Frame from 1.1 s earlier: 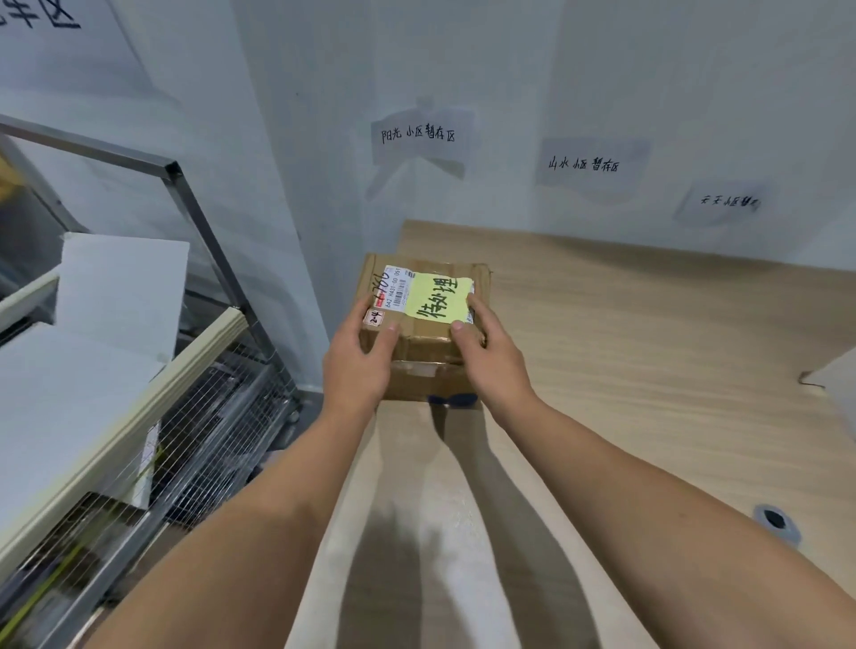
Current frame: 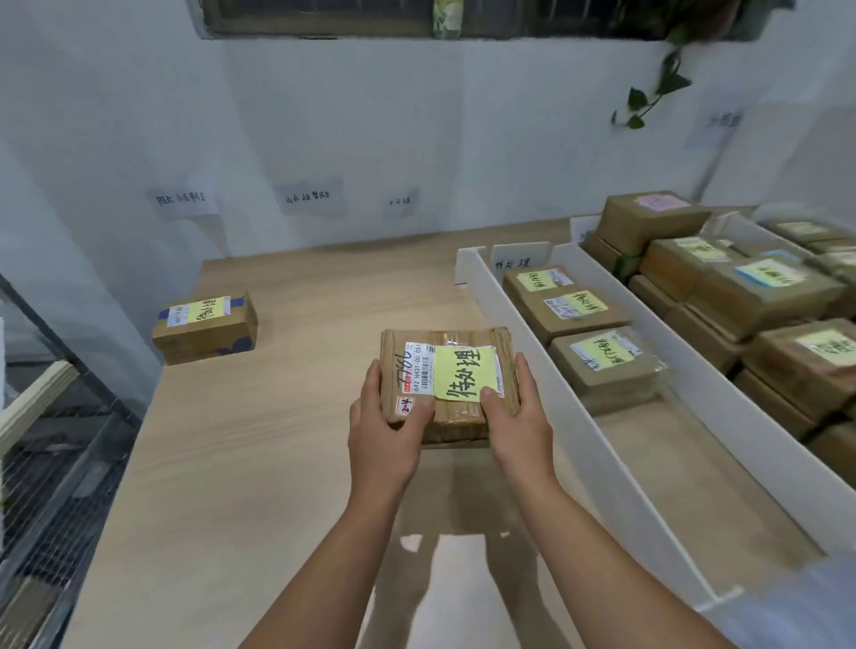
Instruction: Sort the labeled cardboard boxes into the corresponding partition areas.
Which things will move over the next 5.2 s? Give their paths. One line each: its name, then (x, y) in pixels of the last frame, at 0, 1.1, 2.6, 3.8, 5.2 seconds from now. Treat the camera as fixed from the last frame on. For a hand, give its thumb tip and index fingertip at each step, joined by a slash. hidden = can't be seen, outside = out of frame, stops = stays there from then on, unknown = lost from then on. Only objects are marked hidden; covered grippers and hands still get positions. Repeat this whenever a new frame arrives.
small cardboard box with clear tape and yellow label: (447, 381) (701, 408) (649, 423) (639, 408) (639, 408)
left hand: (426, 397)/(374, 358) (718, 405)/(664, 375) (670, 427)/(623, 408) (455, 432)/(396, 413) (154, 331)/(125, 317)
right hand: (487, 387)/(519, 348) (758, 417)/(780, 388) (694, 417)/(685, 392) (520, 389)/(505, 358) (238, 316)/(247, 304)

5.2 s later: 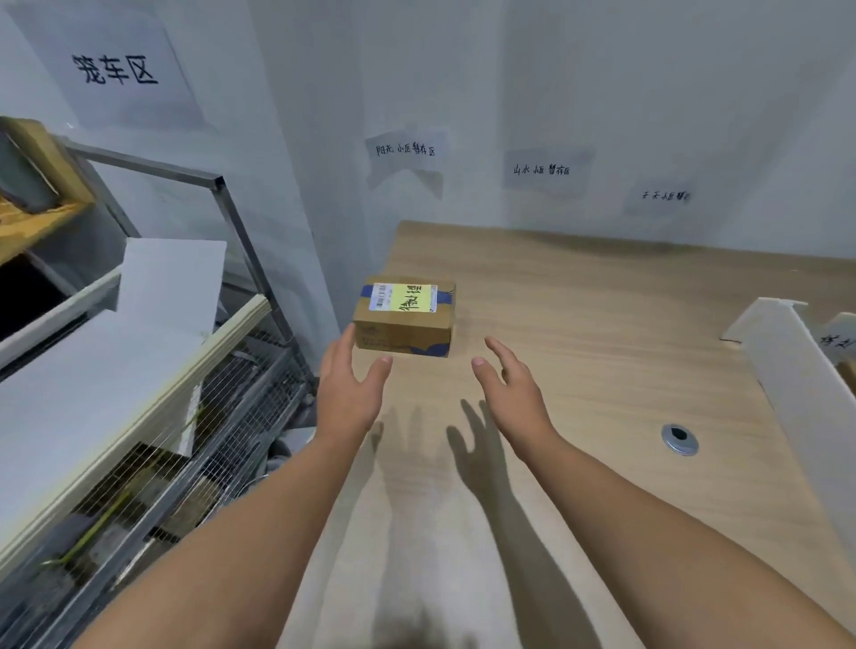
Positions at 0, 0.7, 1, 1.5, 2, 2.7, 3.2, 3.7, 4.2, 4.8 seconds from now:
cardboard box with blue tape and yellow label: (405, 314) (407, 310) (412, 320) (522, 378) outside hidden outside outside outside outside
left hand: (383, 351)/(352, 319) (381, 307)/(368, 289) (383, 322)/(372, 305) (483, 393)/(469, 354) outside unknown
right hand: (480, 356)/(487, 333) (426, 308)/(447, 293) (432, 324)/(452, 301) (564, 416)/(604, 378) outside unknown

